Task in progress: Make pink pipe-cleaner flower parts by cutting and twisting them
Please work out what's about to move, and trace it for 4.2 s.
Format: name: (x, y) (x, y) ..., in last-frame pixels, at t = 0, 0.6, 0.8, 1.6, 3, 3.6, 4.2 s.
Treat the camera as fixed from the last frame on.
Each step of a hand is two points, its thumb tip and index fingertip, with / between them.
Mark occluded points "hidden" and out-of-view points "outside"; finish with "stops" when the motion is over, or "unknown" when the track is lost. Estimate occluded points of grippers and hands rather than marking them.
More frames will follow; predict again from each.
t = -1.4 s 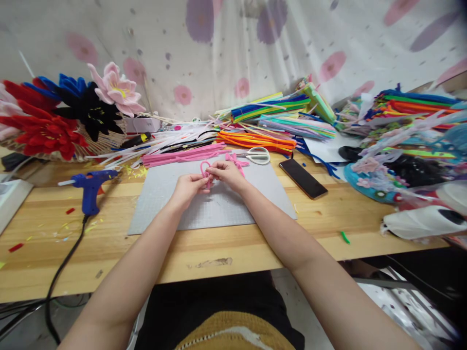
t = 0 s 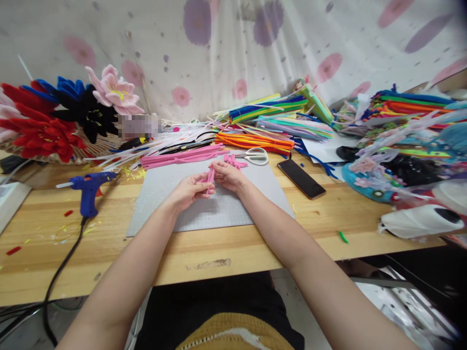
pink pipe-cleaner stem with twisted branches: (210, 180) (211, 178) (211, 178) (210, 177) (198, 179) (197, 177) (183, 176)
left hand: (213, 185)/(215, 175) (218, 188)/(213, 175) (217, 189)/(213, 176) (214, 183)/(212, 186) (194, 175)/(193, 172) (197, 173)/(196, 175) (190, 169)/(188, 170)
right hand: (210, 165)/(211, 168) (212, 163)/(217, 166) (212, 163)/(218, 167) (212, 162)/(217, 166) (211, 174)/(210, 174) (206, 173)/(209, 171) (212, 177)/(208, 177)

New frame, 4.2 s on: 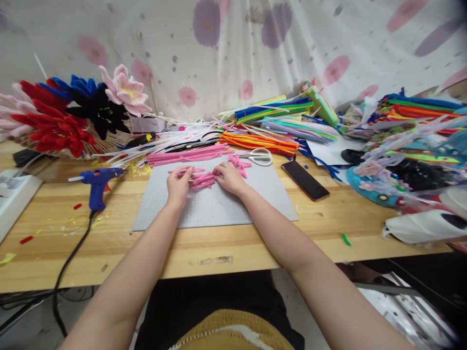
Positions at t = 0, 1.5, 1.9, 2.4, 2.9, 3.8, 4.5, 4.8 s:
pink pipe-cleaner stem with twisted branches: (188, 174) (201, 178) (202, 178) (191, 173) (191, 174) (183, 177) (189, 162) (186, 159)
left hand: (195, 167)/(193, 168) (199, 170)/(196, 171) (201, 170)/(198, 171) (179, 158)/(178, 164) (182, 159)/(183, 163) (174, 160)/(182, 166) (185, 140)/(188, 149) (184, 146)/(184, 145)
right hand: (216, 176)/(212, 175) (214, 164)/(216, 166) (212, 170)/(212, 171) (205, 179)/(199, 179) (198, 176)/(194, 184) (190, 185)/(194, 193) (189, 168)/(191, 176) (187, 166)/(187, 176)

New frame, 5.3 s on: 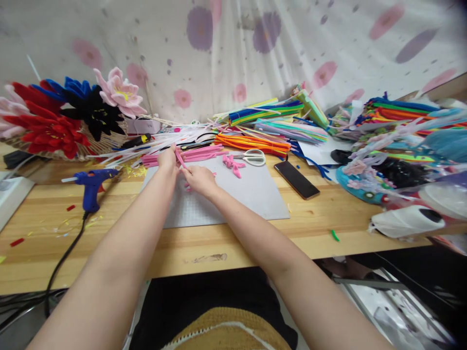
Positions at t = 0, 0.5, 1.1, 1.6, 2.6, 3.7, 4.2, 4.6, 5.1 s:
pink pipe-cleaner stem with twisted branches: (180, 160) (187, 165) (170, 173) (170, 174) (180, 169) (195, 173) (208, 174) (209, 177) (208, 179)
short pink pipe-cleaner piece: hidden hidden (196, 177) (199, 176) (199, 176) (207, 174) (213, 175) hidden hidden
left hand: (176, 144)/(179, 147) (194, 162)/(189, 166) (169, 166)/(169, 166) (171, 168)/(169, 168) (189, 167)/(185, 173) (202, 170)/(203, 178) (207, 178)/(210, 179) stops
right hand: (184, 169)/(184, 178) (188, 171)/(187, 179) (203, 172)/(202, 172) (209, 172)/(208, 173) (205, 174)/(208, 174) (212, 168)/(214, 166) stops

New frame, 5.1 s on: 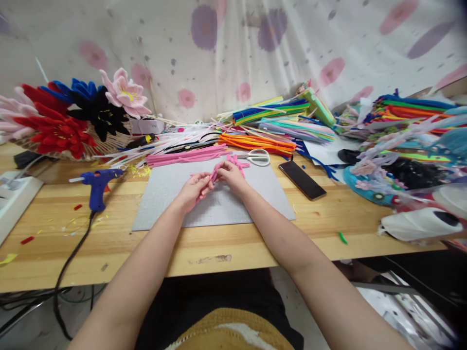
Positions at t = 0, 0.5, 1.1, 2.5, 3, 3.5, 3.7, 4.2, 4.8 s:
left hand: (213, 176)/(213, 176) (214, 179)/(209, 176) (210, 176)/(208, 175) (215, 177)/(212, 176) (215, 178)/(208, 173) (212, 177)/(210, 180) (214, 180)/(215, 181) (215, 178)/(215, 178) (207, 174)/(202, 174)
right hand: (216, 171)/(217, 169) (219, 171)/(217, 168) (221, 167)/(221, 165) (220, 167)/(222, 166) (216, 170)/(216, 167) (211, 167)/(213, 165) (219, 161)/(222, 161) (224, 156)/(227, 156) (205, 168)/(211, 162)

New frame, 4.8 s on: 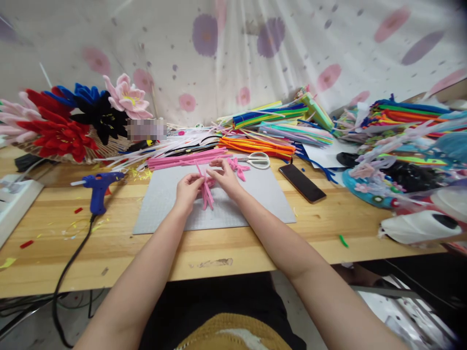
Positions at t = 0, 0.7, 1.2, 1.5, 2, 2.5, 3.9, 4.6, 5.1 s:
pink pipe-cleaner stem with twisted branches: (205, 187) (196, 179) (201, 182) (198, 183) (195, 181) (191, 179) (197, 175) (190, 178) (185, 182)
left hand: (208, 177)/(203, 177) (195, 173)/(190, 175) (197, 171)/(198, 169) (192, 168)/(192, 168) (195, 167)/(196, 168) (188, 167)/(190, 166) (201, 169)/(201, 171) (186, 162)/(187, 167) (182, 171)/(182, 170)
right hand: (206, 171)/(212, 165) (204, 185)/(207, 187) (204, 184)/(209, 187) (203, 180)/(208, 182) (202, 179)/(207, 184) (197, 189)/(201, 187) (199, 176)/(201, 186) (195, 182)/(199, 190) (187, 195)/(190, 200)

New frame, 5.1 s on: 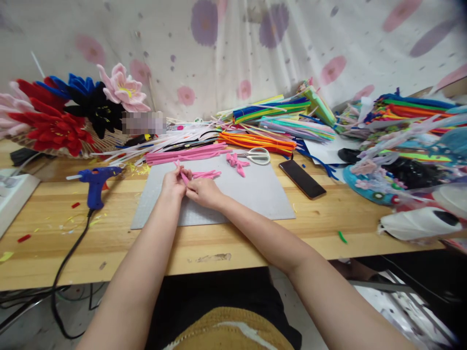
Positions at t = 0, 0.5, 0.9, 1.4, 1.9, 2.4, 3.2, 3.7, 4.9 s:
pink pipe-cleaner stem with twisted branches: (184, 177) (183, 174) (192, 172) (200, 176) (202, 177) (198, 178) stops
left hand: (180, 166)/(180, 166) (178, 161)/(180, 162) (196, 167)/(193, 170) (204, 173)/(201, 173) (207, 174)/(205, 170) (200, 171)/(196, 176) (198, 168)/(192, 176) (197, 165)/(193, 173) (198, 169)/(196, 170)
right hand: (185, 190)/(189, 196) (187, 189)/(191, 196) (194, 184)/(196, 186) (201, 177)/(203, 179) (204, 173)/(208, 178) (200, 175)/(203, 183) (197, 177)/(200, 184) (195, 182)/(197, 184) (195, 186)/(196, 191)

